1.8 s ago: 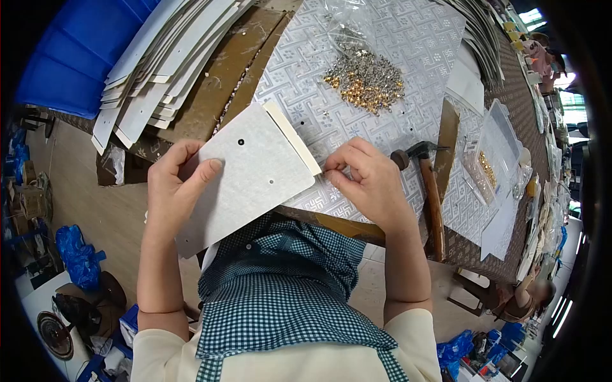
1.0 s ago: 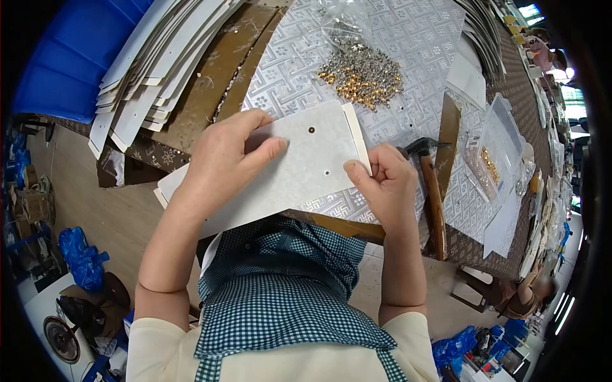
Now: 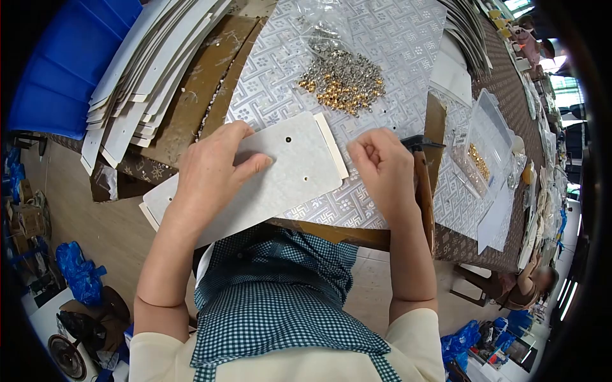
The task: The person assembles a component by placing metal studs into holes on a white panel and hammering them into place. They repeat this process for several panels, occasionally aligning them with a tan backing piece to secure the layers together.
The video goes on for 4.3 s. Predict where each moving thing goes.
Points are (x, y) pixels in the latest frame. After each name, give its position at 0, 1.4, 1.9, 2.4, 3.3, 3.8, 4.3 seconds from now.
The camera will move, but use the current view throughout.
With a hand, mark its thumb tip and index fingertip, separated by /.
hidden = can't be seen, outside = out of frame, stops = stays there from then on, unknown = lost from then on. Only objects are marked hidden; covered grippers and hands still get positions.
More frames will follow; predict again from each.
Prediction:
white panel with tan backing: (252, 178) (249, 182) (249, 184) (246, 185) (239, 188) (240, 182) (272, 152)
wooden-handled hammer: (424, 183) (424, 183) (424, 183) (425, 174) (508, 333) (412, 181) (422, 178)
left hand: (265, 162)/(246, 137) (265, 162)/(245, 137) (265, 163)/(245, 136) (264, 161)/(245, 137) (267, 163)/(247, 139) (258, 152)/(243, 131) (219, 161)/(228, 158)
right hand: (353, 146)/(361, 152) (317, 178)/(319, 175) (361, 191)/(367, 173) (422, 189)/(432, 190) (462, 313)/(470, 285) (411, 205)/(415, 193) (368, 194)/(363, 168)

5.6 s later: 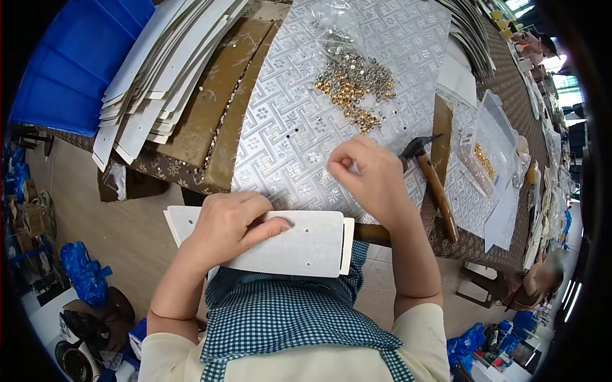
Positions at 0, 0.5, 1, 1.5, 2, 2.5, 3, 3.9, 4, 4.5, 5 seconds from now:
white panel with tan backing: (260, 243) (257, 236) (253, 241) (258, 232) (266, 203) (265, 201) (266, 198) (282, 199) (282, 200) (263, 203) (261, 203)
small gold stud: (330, 168) (322, 176) (320, 177) (323, 175) hidden hidden hidden hidden hidden hidden hidden
small silver stud cap: hidden hidden hidden hidden hidden hidden hidden hidden hidden (341, 166) (323, 173)
left hand: (284, 227)/(261, 219) (282, 220)/(265, 209) (281, 229)/(269, 218) (285, 215)/(273, 205) (296, 179)/(280, 166) (297, 176)/(279, 164) (296, 176)/(279, 163) (291, 176)/(277, 162) (295, 176)/(278, 166) stops
right hand: (335, 164)/(338, 164) (347, 171)/(347, 170) (329, 179)/(327, 173) (354, 181)/(355, 177) (349, 182)/(371, 193) (347, 178)/(368, 188) (376, 146)/(381, 143) (369, 124)/(371, 123) (370, 125)/(373, 125) (346, 172)/(350, 168) (331, 175)/(333, 170)

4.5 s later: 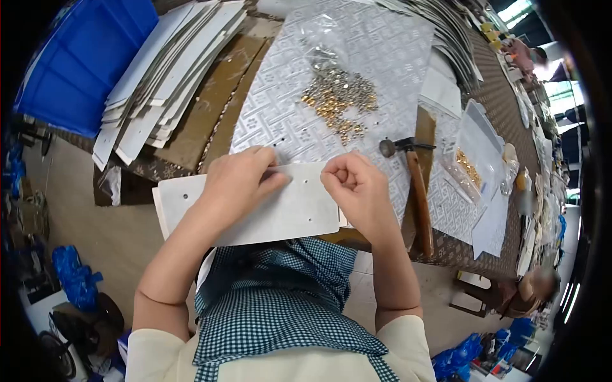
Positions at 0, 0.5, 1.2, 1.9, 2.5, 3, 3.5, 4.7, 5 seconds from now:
white panel with tan backing: (251, 205) (249, 206) (249, 207) (246, 209) (247, 208) (252, 205) (232, 164) (257, 179) (257, 178)
wooden-handled hammer: (417, 182) (417, 182) (418, 175) (426, 191) (409, 187) (418, 188) stops
small silver stud cap: (323, 172) (306, 178) (306, 181) (306, 181) (306, 181) (306, 181) (243, 125) (295, 145) (294, 145)
left hand: (281, 179)/(267, 169) (283, 181)/(268, 168) (282, 181)/(268, 170) (280, 179)/(267, 171) (282, 180)/(268, 170) (281, 182)/(267, 171) (221, 137)/(207, 142) (270, 149)/(255, 141) (272, 149)/(254, 140)
right hand: (328, 177)/(331, 174) (314, 181)/(316, 175) (413, 193)/(424, 188) (395, 210)/(406, 203) (405, 206)/(412, 200) (355, 142)/(357, 139) (317, 163)/(320, 162) (330, 171)/(348, 180) (330, 171)/(346, 178)

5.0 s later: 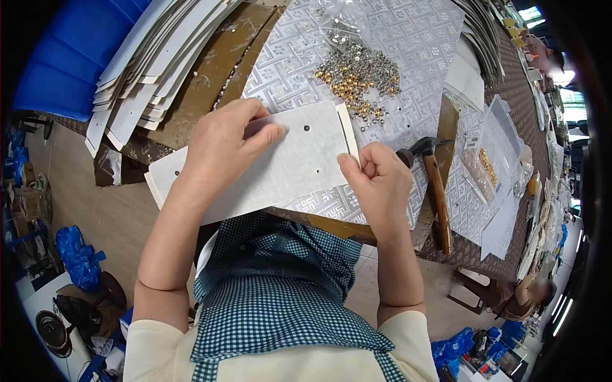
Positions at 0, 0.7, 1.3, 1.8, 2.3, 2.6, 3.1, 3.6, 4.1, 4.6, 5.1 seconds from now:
white panel with tan backing: (261, 165) (258, 165) (253, 167) (252, 167) (251, 168) (251, 169) (250, 167) (249, 168) (248, 167) (248, 168) (284, 165)
wooden-handled hammer: (434, 182) (434, 182) (434, 182) (434, 182) (434, 182) (434, 182) (434, 182) (460, 194) (410, 211) (400, 197) (446, 206)
small silver stud cap: (306, 128) (305, 128) (305, 128) (305, 128) (305, 128) (305, 128) (305, 128) (305, 128) (305, 128) (305, 128) (319, 127)
small silver stud cap: hidden (385, 127) (367, 137) (316, 173) (319, 171) (318, 172) (318, 171) (318, 171) (318, 171) (318, 171) (339, 178)
left hand: (280, 133)/(259, 120) (284, 147)/(260, 122) (284, 149)/(261, 119) (285, 148)/(260, 120) (285, 147)/(261, 122) (284, 148)/(260, 121) (285, 148)/(262, 123) (285, 148)/(260, 123) (284, 145)/(261, 121) (283, 148)/(260, 123) (278, 133)/(268, 126)
right hand: (345, 160)/(363, 170) (388, 133)/(391, 130) (375, 140)/(377, 140) (322, 176)/(324, 175) (326, 173)/(326, 172) (324, 182)/(326, 178) (391, 179)/(404, 165) (445, 210)/(457, 209) (398, 235)/(411, 228) (396, 224)/(408, 216) (404, 194)/(406, 169)

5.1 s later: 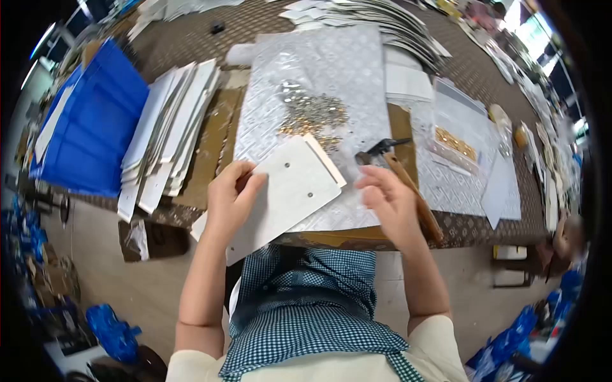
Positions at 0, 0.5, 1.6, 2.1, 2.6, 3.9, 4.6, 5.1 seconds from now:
white panel with tan backing: (271, 198) (311, 163) (59, 76) hidden hidden hidden hidden hidden
white panel with tan backing: hidden hidden hidden (150, 123) (191, 146) (245, 218) (278, 228) (277, 232)
small silver stud cap: (287, 165) (325, 114) hidden hidden hidden hidden hidden hidden
left hand: (260, 176)/(253, 174) (249, 203)/(246, 204) (40, 127)/(53, 125) (162, 136)/(146, 131) (190, 178)/(171, 167) (226, 205)/(214, 210) (256, 207)/(245, 211) (259, 210)/(248, 213)
right hand: (364, 190)/(362, 172) (355, 132)/(351, 124) (368, 134)/(360, 123) (369, 133)/(362, 131) (364, 135)/(357, 135) (325, 141)/(327, 141) (321, 140)/(322, 141) (332, 136)/(335, 135)

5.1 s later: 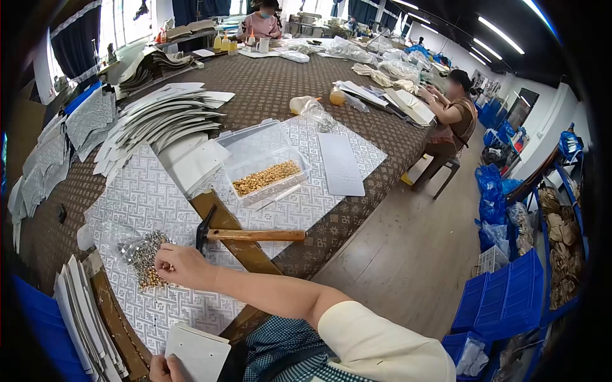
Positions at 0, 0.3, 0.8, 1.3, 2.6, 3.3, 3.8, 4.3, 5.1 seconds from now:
white panel with tan backing: (197, 355) (198, 357) (202, 347) (205, 353) (201, 381) (179, 366) (180, 361) stops
left hand: (173, 350)/(170, 357) (174, 352)/(170, 358) (176, 347)/(170, 353) (179, 354)/(172, 358) (199, 375)/(187, 378) (173, 350)/(168, 358) (173, 343)/(165, 347) stops
right hand: (162, 271)/(164, 269) (160, 273)/(163, 270) (161, 278)/(164, 276) (164, 286)/(164, 283) (185, 325)/(180, 323) (191, 319)/(195, 310) (195, 312)/(200, 303) (195, 312)/(200, 304) (172, 274)/(169, 273)

